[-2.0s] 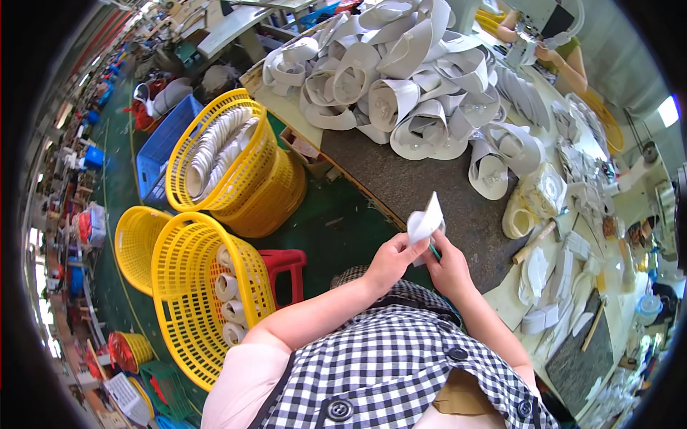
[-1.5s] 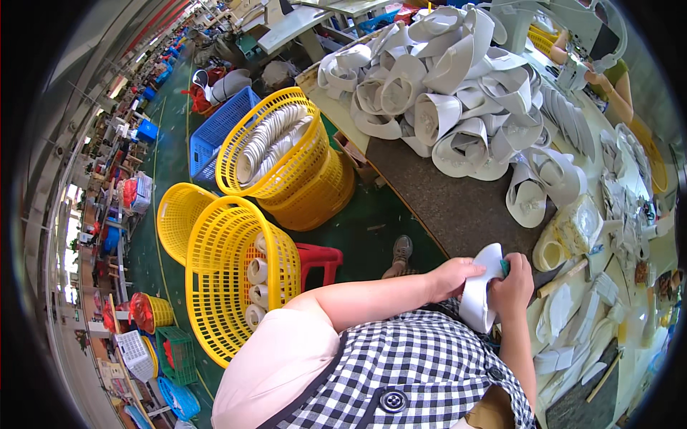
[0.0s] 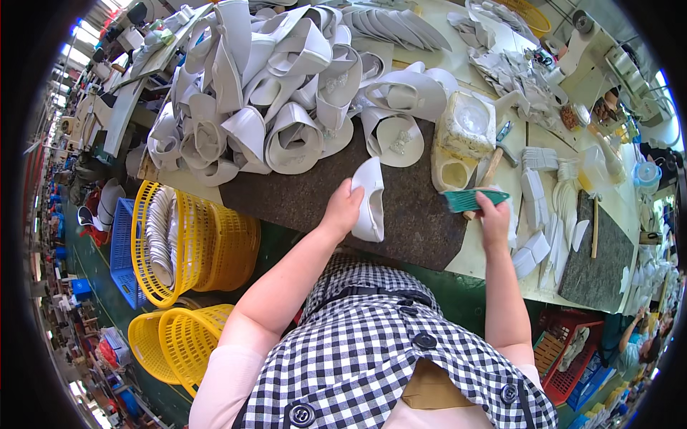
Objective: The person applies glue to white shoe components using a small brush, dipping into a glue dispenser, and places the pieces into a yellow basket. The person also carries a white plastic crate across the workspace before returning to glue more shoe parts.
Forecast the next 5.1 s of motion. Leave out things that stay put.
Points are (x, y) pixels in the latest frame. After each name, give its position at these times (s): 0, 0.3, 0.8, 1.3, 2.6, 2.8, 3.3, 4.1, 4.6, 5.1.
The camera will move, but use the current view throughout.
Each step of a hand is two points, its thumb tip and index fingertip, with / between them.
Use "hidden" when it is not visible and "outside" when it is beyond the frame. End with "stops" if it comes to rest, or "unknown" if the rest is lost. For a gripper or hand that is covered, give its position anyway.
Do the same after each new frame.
green glue brush: (474, 199) (398, 194) (405, 180) (383, 208) (380, 200) (364, 198) (395, 213) (367, 231) (460, 197) (476, 179)
white shoe upper: (368, 201) (368, 199) (382, 170) (360, 204) (365, 216) (363, 218) (371, 208) (354, 208) (339, 214) (356, 190)
left hand: (360, 188)/(363, 189) (357, 189)/(363, 186) (366, 188)/(373, 176) (344, 222)/(340, 217) (351, 230)/(351, 228) (346, 234)/(355, 234) (350, 231)/(352, 232) (335, 231)/(346, 228) (316, 235)/(332, 236) (333, 163)/(348, 170)
right hand: (475, 193)/(473, 191) (403, 198)/(403, 188) (406, 181)/(408, 174) (384, 201)/(385, 197) (386, 194)/(387, 175) (369, 202)/(366, 190) (402, 220)/(385, 211) (378, 232)/(357, 229) (466, 197)/(463, 186) (481, 178)/(482, 170)

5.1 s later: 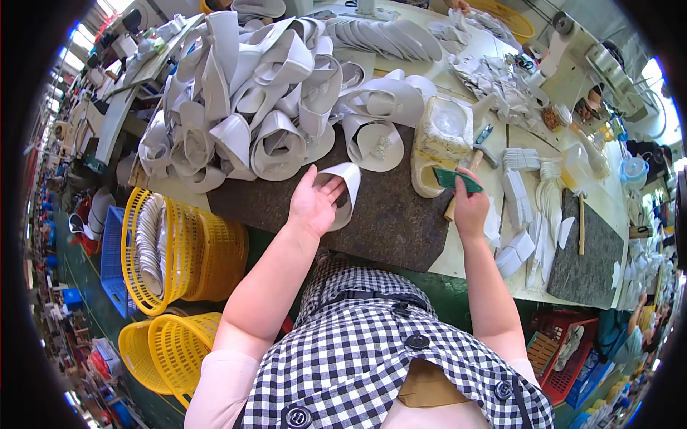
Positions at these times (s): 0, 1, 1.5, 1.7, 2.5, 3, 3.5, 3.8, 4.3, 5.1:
green glue brush: (456, 180) (377, 219) (388, 212) (376, 217) (331, 196) (373, 223) (337, 197) (375, 232) (389, 175) (306, 241)
white shoe upper: (338, 194) (359, 226) (327, 214) (330, 217) (330, 232) (331, 233) (337, 231) (334, 230) (251, 251) (216, 336)
left hand: (315, 168)/(331, 176) (338, 227)/(359, 215) (309, 219)/(325, 211) (303, 227)/(320, 216) (317, 256)/(325, 243) (317, 252)/(327, 236) (324, 251)/(329, 238) (320, 252)/(320, 246) (256, 280)/(250, 273) (213, 338)/(222, 335)
right hand: (461, 179)/(462, 172) (384, 217)/(375, 205) (392, 214)/(392, 203) (384, 214)/(380, 204) (332, 196)/(323, 189) (376, 224)/(371, 219) (344, 197)/(337, 191) (377, 232)/(369, 225) (391, 173)/(389, 164) (304, 239)/(305, 229)

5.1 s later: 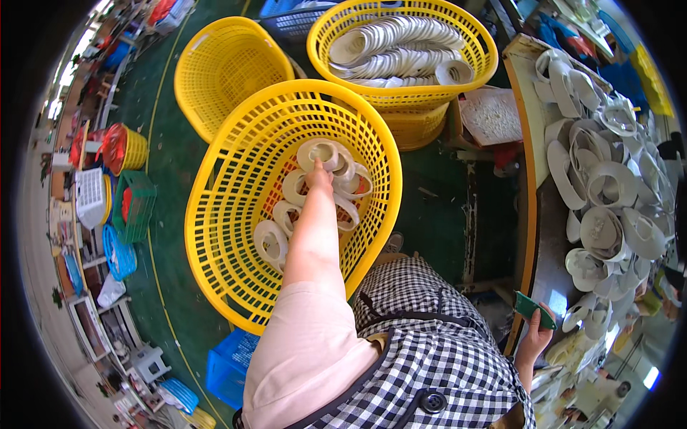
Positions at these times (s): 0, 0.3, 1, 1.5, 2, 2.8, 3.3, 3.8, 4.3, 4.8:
green glue brush: (534, 310) (522, 311) (554, 314) (558, 330) (539, 355) (535, 365) (528, 385) (532, 377) (554, 353) (533, 377)
white shoe upper: (576, 314) (576, 314) (576, 314) (574, 323) (539, 332) (569, 339) (558, 361) (558, 359) (550, 357) (539, 327)
white shoe upper: (599, 320) (599, 320) (599, 320) (594, 326) (563, 297) stops
left hand: (316, 155)/(324, 164) (321, 157)/(321, 162) (455, 137)/(442, 171) (545, 318)/(544, 308) (530, 320)/(533, 318) (550, 341)/(565, 336) (544, 354)/(557, 354) (571, 337)/(570, 331) (557, 343)/(558, 332) (545, 315)/(538, 313)
right hand: (539, 313)/(541, 305) (524, 313)/(528, 307) (571, 307)/(570, 303) (562, 323)/(563, 318) (535, 353)/(546, 347) (552, 354)/(545, 352) (547, 374)/(546, 364) (533, 370)/(536, 364) (546, 352)/(555, 357) (545, 374)/(544, 370)

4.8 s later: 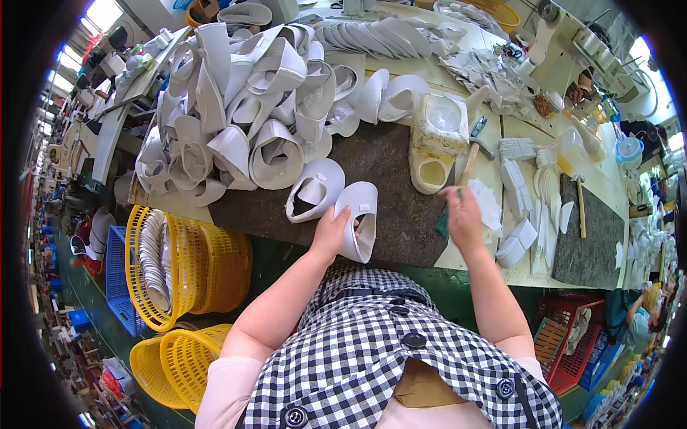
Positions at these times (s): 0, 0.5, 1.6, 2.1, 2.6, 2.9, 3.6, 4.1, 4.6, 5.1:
green glue brush: (448, 214) (451, 174) (394, 188) (383, 228) (451, 178) (458, 176) (358, 224) (385, 215) (372, 257) (462, 177)
white shoe upper: (356, 221) (365, 200) (368, 192) (362, 218) (361, 226) (362, 227) (360, 227) (361, 227) (356, 224) (355, 223)
left hand: (347, 208)/(351, 210) (355, 197)/(358, 191) (361, 205)/(358, 192) (352, 245)/(345, 238) (333, 253)/(344, 235) (352, 233)/(343, 237) (341, 243)/(352, 240) (343, 247)/(353, 245) (336, 245)/(348, 243) (350, 189)/(368, 197)
right hand: (449, 193)/(445, 192) (455, 170)/(456, 164) (401, 187)/(402, 180) (389, 216)/(390, 211) (457, 175)/(457, 170) (463, 167)/(463, 162) (365, 221)/(359, 213) (388, 222)/(381, 212) (382, 258)/(371, 252) (465, 176)/(467, 166)

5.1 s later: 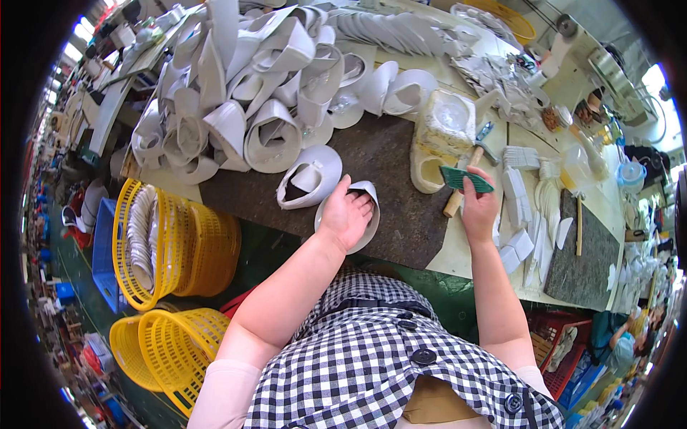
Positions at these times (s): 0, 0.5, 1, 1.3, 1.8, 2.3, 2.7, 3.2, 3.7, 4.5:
green glue brush: (465, 180) (458, 190) (366, 220) (408, 229) (392, 228) (344, 211) (382, 227) (396, 219) (318, 220) (274, 261)
white shoe upper: (350, 216) (349, 201) (348, 216) (346, 207) (344, 238) (341, 243) (348, 239) (352, 236) (190, 368) (226, 348)
left hand: (348, 180)/(366, 191) (345, 228)/(354, 210) (329, 221)/(351, 213) (319, 209)/(345, 198) (318, 251)/(332, 246) (315, 258)/(331, 247) (320, 253)/(337, 242) (347, 250)/(335, 239) (199, 370)/(205, 365) (226, 350)/(235, 348)
right hand: (468, 179)/(471, 170) (463, 180)/(463, 173) (372, 226)/(356, 215) (413, 240)/(410, 235) (398, 221)/(399, 213) (349, 210)/(339, 203) (385, 233)/(376, 228) (398, 213)/(394, 207) (318, 215)/(316, 205) (275, 260)/(270, 251)

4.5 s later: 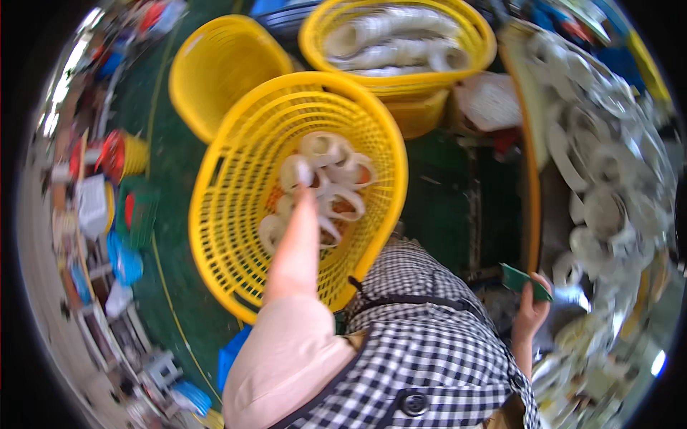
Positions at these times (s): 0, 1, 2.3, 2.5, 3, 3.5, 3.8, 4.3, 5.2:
green glue brush: (525, 283) (516, 312) (556, 307) (554, 312) (541, 338) (554, 338) (558, 325) (558, 341) (499, 364)
white shoe upper: (567, 269) (537, 292) (534, 303) (533, 294) (533, 289) (540, 309) (539, 315) (542, 315) (546, 297)
left hand: (302, 177)/(304, 184) (536, 279)/(526, 285) (549, 301)/(544, 305) (539, 287)/(540, 284) (542, 283)/(540, 278) (551, 302)/(552, 298) (549, 312)/(549, 307) (552, 304)/(552, 303) (558, 295)/(558, 292)
right hand: (528, 286)/(532, 278) (514, 317)/(521, 309) (549, 307)/(561, 303) (549, 309)/(563, 305) (540, 333)/(544, 330) (550, 326)/(552, 327) (554, 318)/(556, 318) (554, 331)/(560, 329) (499, 361)/(496, 363)

